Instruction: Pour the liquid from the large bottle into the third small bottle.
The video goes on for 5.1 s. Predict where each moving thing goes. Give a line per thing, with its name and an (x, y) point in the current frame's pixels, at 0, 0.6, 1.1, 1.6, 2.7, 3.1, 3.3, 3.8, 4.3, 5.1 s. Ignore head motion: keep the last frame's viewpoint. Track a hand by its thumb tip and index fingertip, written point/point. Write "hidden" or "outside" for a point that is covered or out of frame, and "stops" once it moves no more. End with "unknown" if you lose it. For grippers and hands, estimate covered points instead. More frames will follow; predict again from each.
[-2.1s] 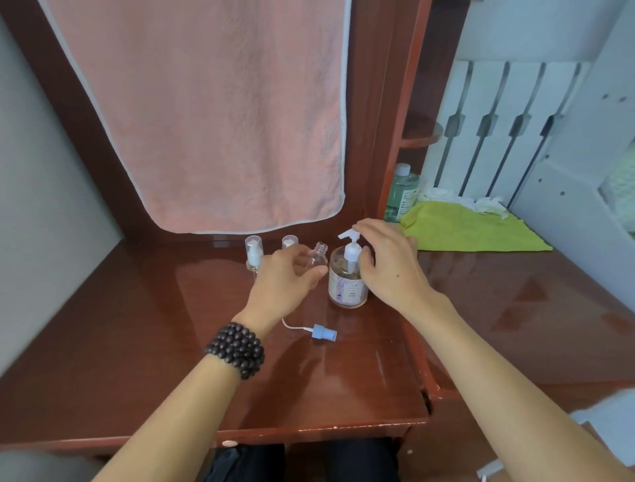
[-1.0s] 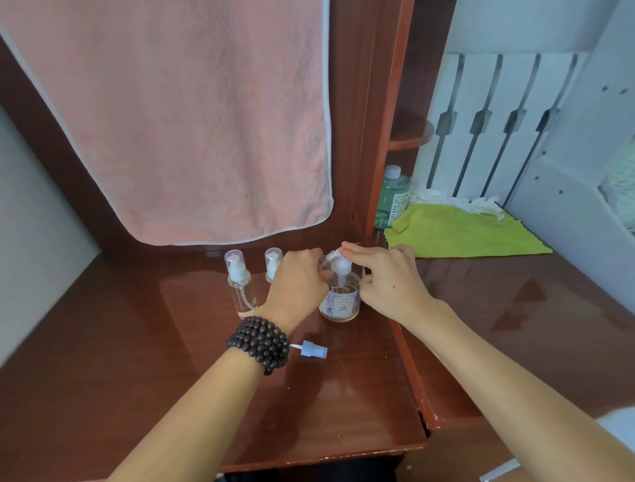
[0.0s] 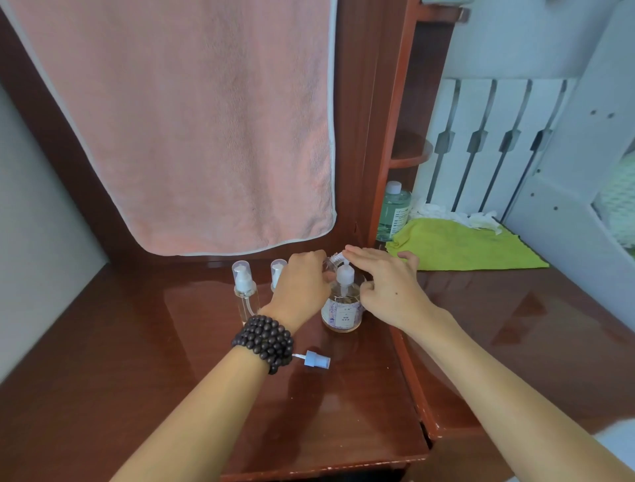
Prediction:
right hand: (371, 285)/(342, 250) (369, 285)/(341, 250) (369, 291)/(342, 254) (366, 300)/(341, 261) (365, 290)/(342, 254) (363, 291)/(341, 255) (366, 290)/(342, 254) (362, 292)/(343, 253) (363, 302)/(343, 263) (361, 289)/(342, 257)

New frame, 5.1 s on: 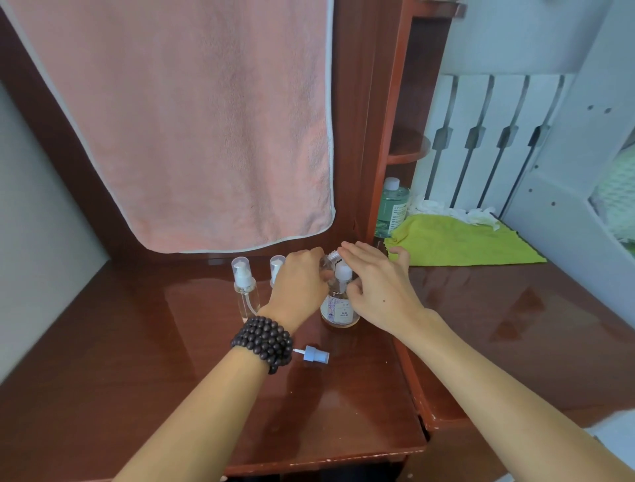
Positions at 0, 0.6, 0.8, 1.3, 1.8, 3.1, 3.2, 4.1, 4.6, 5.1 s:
right hand: (359, 284)/(340, 253) (361, 285)/(339, 254) (357, 283)/(339, 251) (361, 290)/(340, 255) (363, 293)/(339, 259) (362, 296)/(339, 260) (362, 296)/(339, 260) (362, 279)/(339, 247) (361, 290)/(338, 259) (361, 285)/(340, 256)

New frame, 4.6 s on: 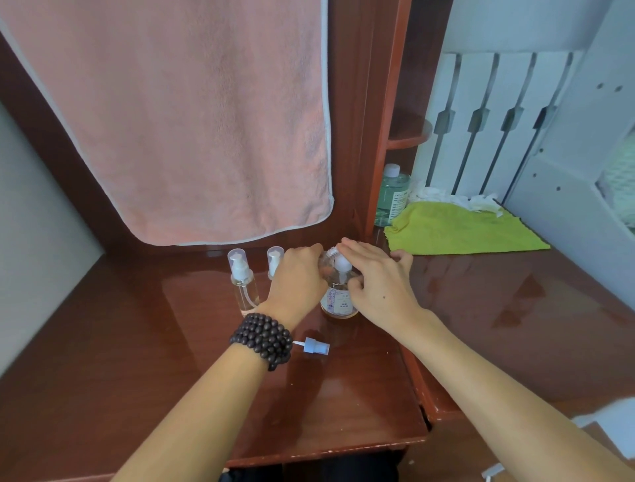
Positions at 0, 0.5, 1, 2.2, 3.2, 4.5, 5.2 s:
left hand: (315, 267)/(318, 268) (320, 263)/(319, 263) stops
right hand: (361, 281)/(338, 249) (362, 275)/(339, 246) (359, 267)/(337, 240) stops

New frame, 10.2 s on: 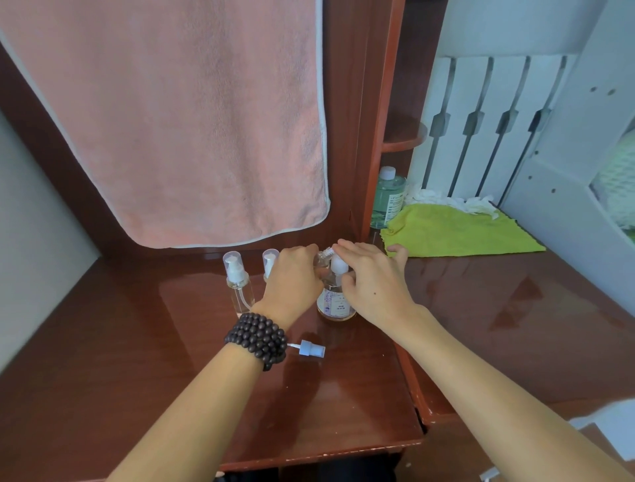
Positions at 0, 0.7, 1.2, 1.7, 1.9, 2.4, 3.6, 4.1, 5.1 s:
small clear bottle: (320, 259) (320, 261) (322, 254) (322, 253) (321, 255) (321, 253) (319, 258) (315, 257) (245, 285)
left hand: (316, 266)/(314, 268) (318, 267)/(314, 269) (321, 263)/(315, 265) (323, 264)/(317, 266) (322, 265)/(317, 266) (324, 264)/(321, 262) (322, 267)/(318, 269) (320, 267)/(316, 265) (255, 281)/(243, 264)
right hand: (351, 277)/(336, 250) (354, 278)/(336, 250) (352, 273)/(335, 245) (354, 269)/(336, 242) (355, 270)/(335, 244) (355, 274)/(335, 243) (353, 278)/(335, 248) (356, 273)/(335, 240) (303, 345)/(302, 335)

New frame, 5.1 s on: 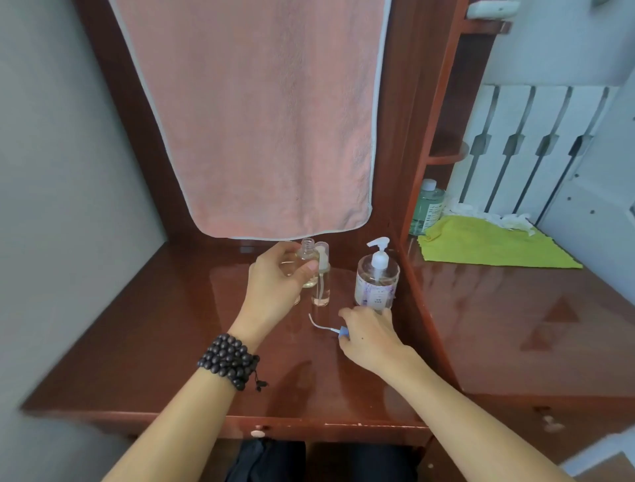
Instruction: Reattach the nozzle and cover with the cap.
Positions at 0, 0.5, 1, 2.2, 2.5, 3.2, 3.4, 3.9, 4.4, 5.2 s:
small clear bottle: (306, 263) (290, 284) (306, 286) (331, 285) (328, 286) (328, 288) (331, 290) (326, 292) (299, 293) (256, 289)
blue spray nozzle with tube: (342, 331) (350, 272) (366, 252) (354, 274) (353, 268) (355, 271) (353, 282) (354, 274) (322, 273) (254, 270)
left hand: (314, 261)/(305, 246) (298, 283)/(290, 267) (315, 291)/(308, 273) (353, 294)/(349, 272) (349, 292)/(344, 272) (352, 298)/(346, 275) (352, 302)/(349, 277) (348, 301)/(344, 280) (323, 299)/(314, 281) (261, 288)/(250, 275)
right hand: (344, 327)/(343, 319) (350, 271)/(352, 265) (362, 247)/(355, 248) (341, 258)/(379, 272) (354, 275)/(344, 259) (348, 275)/(359, 278) (338, 267)/(374, 283) (340, 283)/(352, 282) (311, 282)/(317, 277) (324, 308)/(319, 297)

